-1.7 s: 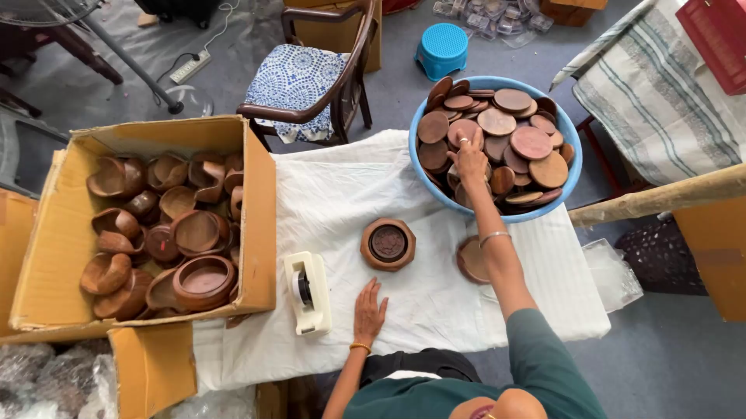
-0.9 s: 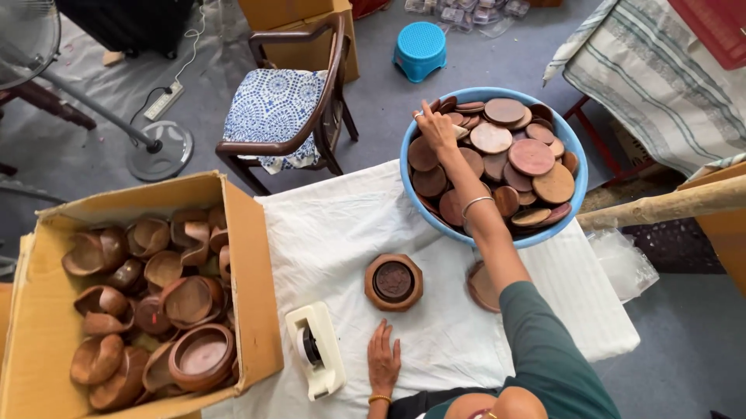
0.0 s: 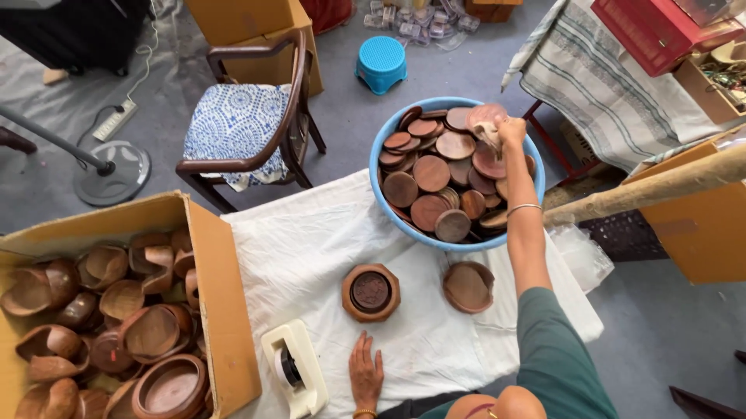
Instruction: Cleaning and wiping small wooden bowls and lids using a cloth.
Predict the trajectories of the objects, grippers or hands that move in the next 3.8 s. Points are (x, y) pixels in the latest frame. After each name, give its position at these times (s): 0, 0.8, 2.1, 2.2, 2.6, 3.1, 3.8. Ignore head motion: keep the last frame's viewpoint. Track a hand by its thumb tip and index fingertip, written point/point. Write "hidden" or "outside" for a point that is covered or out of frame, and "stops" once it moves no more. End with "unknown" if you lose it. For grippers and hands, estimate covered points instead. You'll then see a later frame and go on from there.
small beige cloth: (490, 137) (467, 134) (424, 310) (431, 305) (428, 322) (436, 309) (424, 316)
brown wooden lid: (486, 119) (462, 120) (363, 286) (372, 300) (391, 311) (353, 297) (360, 297)
reddish wooden disc: hidden hidden (418, 280) (429, 270) (419, 278) (433, 277) (419, 281)
grey-brown wooden disc: hidden hidden (396, 281) (407, 277) (397, 285) (384, 295) (400, 287)
left hand: (379, 350)/(370, 336) (379, 348)/(372, 335) (365, 299)/(357, 295) (362, 315)/(359, 308) (386, 330)/(391, 317) (365, 312)/(346, 298) (361, 319)/(350, 308)
right hand: (494, 116)/(499, 120) (454, 126)/(475, 128) (427, 291)/(427, 278) (435, 283)/(437, 272) (427, 291)/(423, 289) (441, 292)/(443, 284) (421, 290)/(418, 289)

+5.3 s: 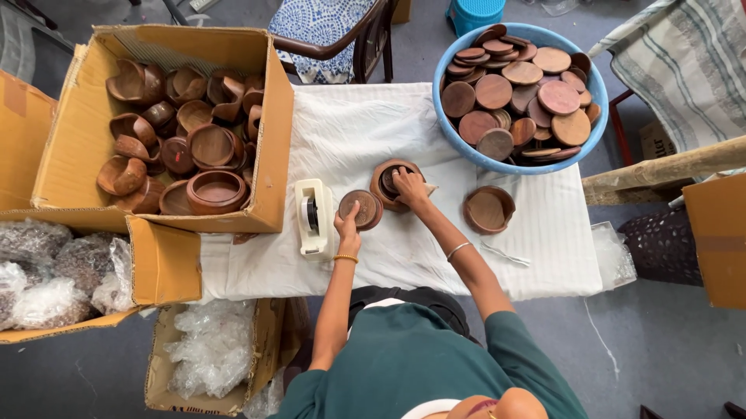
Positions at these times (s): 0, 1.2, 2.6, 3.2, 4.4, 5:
small beige cloth: (427, 191) (428, 218) (443, 196) (535, 117) (529, 97) (530, 104)
brown wooden lid: (360, 209) (395, 182) (393, 189) (393, 189) (396, 209) (396, 208)
dark carved wooden disc: (394, 179) (450, 188) stops
left hand: (357, 202)/(349, 199) (400, 177)/(385, 166) (387, 192)/(378, 171) (404, 212)/(371, 179) (397, 200)/(388, 197) (395, 200)/(390, 200)
right hand: (395, 197)/(395, 171) (424, 188)/(435, 181) (444, 171)/(450, 165) (518, 83)/(518, 73) (524, 71)/(547, 64) (516, 78)/(530, 73)

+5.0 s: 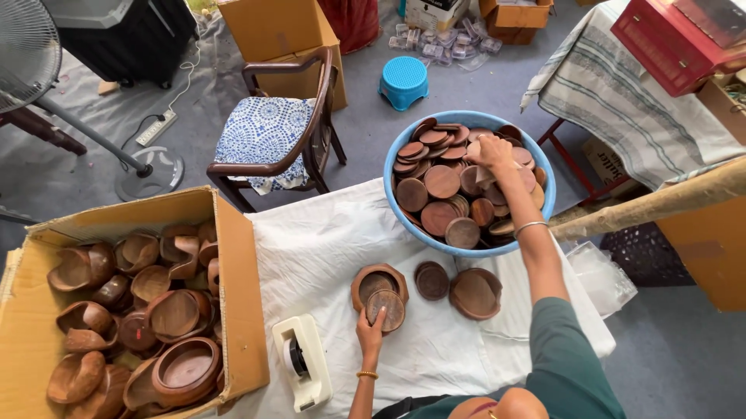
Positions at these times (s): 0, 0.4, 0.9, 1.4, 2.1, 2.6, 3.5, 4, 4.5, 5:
octagonal wooden bowl: (379, 289) (379, 289) (379, 289) (379, 289) (379, 289) (382, 286) (390, 299) (387, 292) (339, 287) (341, 292)
small beige cloth: (483, 175) (479, 188) (477, 224) (427, 299) (423, 318) (406, 310) (417, 304) (425, 299) (424, 309) (423, 318)
brown wooden lid: (385, 310) (383, 308) (379, 307) (352, 302) (383, 283) (383, 283) (383, 283) (383, 283) (383, 283) (400, 356)
brown carved wooden disc: hidden hidden (456, 208) (399, 298) hidden hidden (399, 324) stops
left hand: (382, 306)/(376, 304) (382, 306)/(375, 302) (374, 316)/(369, 304) (353, 314)/(347, 306) (374, 308)/(360, 295) (355, 283)/(351, 283) (346, 290)/(356, 276) (370, 280)/(360, 276) (340, 286)/(330, 294) (357, 285)/(320, 284)
right hand: (462, 156)/(473, 147) (459, 177)/(471, 160) (476, 192)/(478, 189) (413, 279)/(417, 274) (418, 291)/(420, 286) (399, 279)/(409, 269) (416, 285)/(416, 281) (409, 271)/(412, 256) (422, 294)/(423, 279) (410, 368)/(403, 332)

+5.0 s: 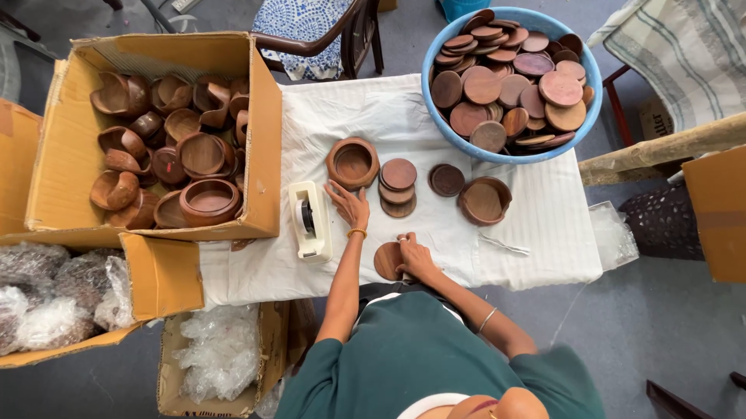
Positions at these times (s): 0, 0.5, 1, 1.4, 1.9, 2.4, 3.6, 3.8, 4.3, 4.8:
small beige cloth: (419, 226) (416, 235) hidden hidden hidden hidden hidden (400, 199) (403, 215) (406, 230)
brown wooden lid: (390, 261) (396, 214) (383, 204) (388, 210) hidden hidden hidden (393, 218) (389, 217) (389, 214)
left hand: (364, 188)/(329, 179) (394, 206)/(394, 198) (371, 190)/(388, 178) (384, 203)/(391, 215) (363, 209)/(383, 194) (370, 214)/(386, 203) (369, 216)/(386, 203) (401, 224)/(401, 206) (393, 232)/(398, 217) (396, 218)/(389, 205)
right hand: (397, 272)/(398, 239) (407, 213)/(412, 210) (378, 208)/(384, 178) (391, 181)/(396, 181) (374, 208)/(376, 185) (373, 212)/(372, 192) (380, 216)/(375, 201) (406, 196)/(397, 191) (388, 212)/(384, 214) (418, 199)/(407, 216)

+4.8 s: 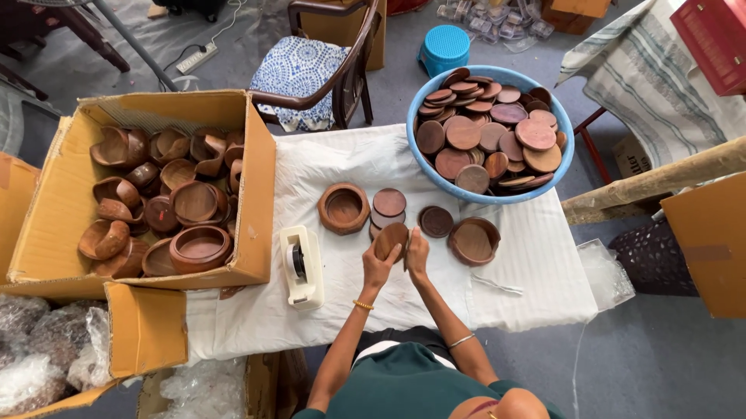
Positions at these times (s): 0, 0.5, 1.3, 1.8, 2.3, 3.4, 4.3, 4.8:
small beige cloth: (407, 258) hidden hidden hidden (403, 235) (394, 234) (381, 247) (405, 252)
left hand: (397, 245)/(391, 233) (392, 263)/(390, 258) (405, 256)/(399, 250) (391, 265)/(390, 265) (395, 256)/(394, 250) (392, 250)/(392, 240) (395, 255)/(393, 255) (398, 247)/(392, 239)
right hand: (417, 228)/(407, 245) (378, 241)/(378, 238) (420, 223)/(402, 235) (375, 247)/(376, 246) (408, 227)/(399, 235) (401, 229)/(395, 228) (382, 239)/(383, 239) (420, 224)/(400, 234)

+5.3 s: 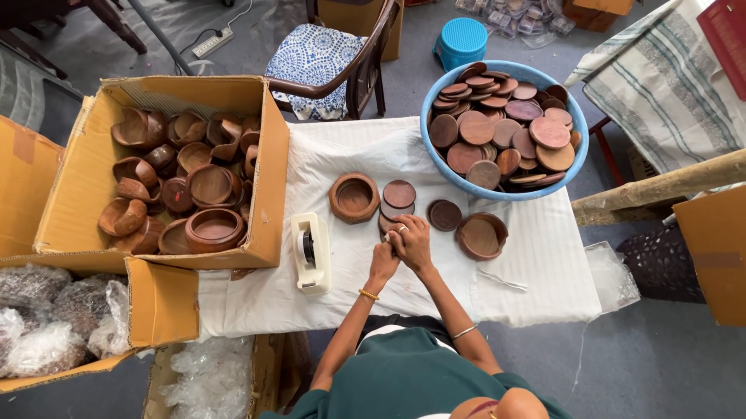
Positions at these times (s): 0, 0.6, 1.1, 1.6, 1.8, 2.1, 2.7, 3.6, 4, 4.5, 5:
small beige cloth: (389, 236) (420, 238) (393, 235) (421, 234) (392, 237) (393, 237) (422, 236) (421, 238) (394, 233) (426, 239) hidden
brown wooden lid: (393, 244) (410, 241) (395, 250) (410, 243) (396, 250) (395, 250) (408, 247) (405, 244) (396, 249) (409, 247) (394, 223)
left hand: (402, 248)/(399, 247) (413, 248)/(407, 243) (401, 250)/(398, 248) (411, 248)/(405, 239) (404, 253)/(402, 248) (402, 248)/(399, 246) (411, 248)/(406, 240) (409, 250)/(403, 241) (402, 252)/(399, 248) (412, 250)/(404, 241) (401, 227)/(400, 219)
right hand: (391, 229)/(393, 229) (431, 217)/(418, 233) (396, 226)/(398, 229) (436, 216)/(417, 230) (407, 223)/(404, 224) (394, 231)/(398, 228) (431, 215)/(416, 229) (436, 220)/(413, 226) (396, 233)/(397, 230) (433, 218)/(423, 235) (398, 202)/(402, 199)

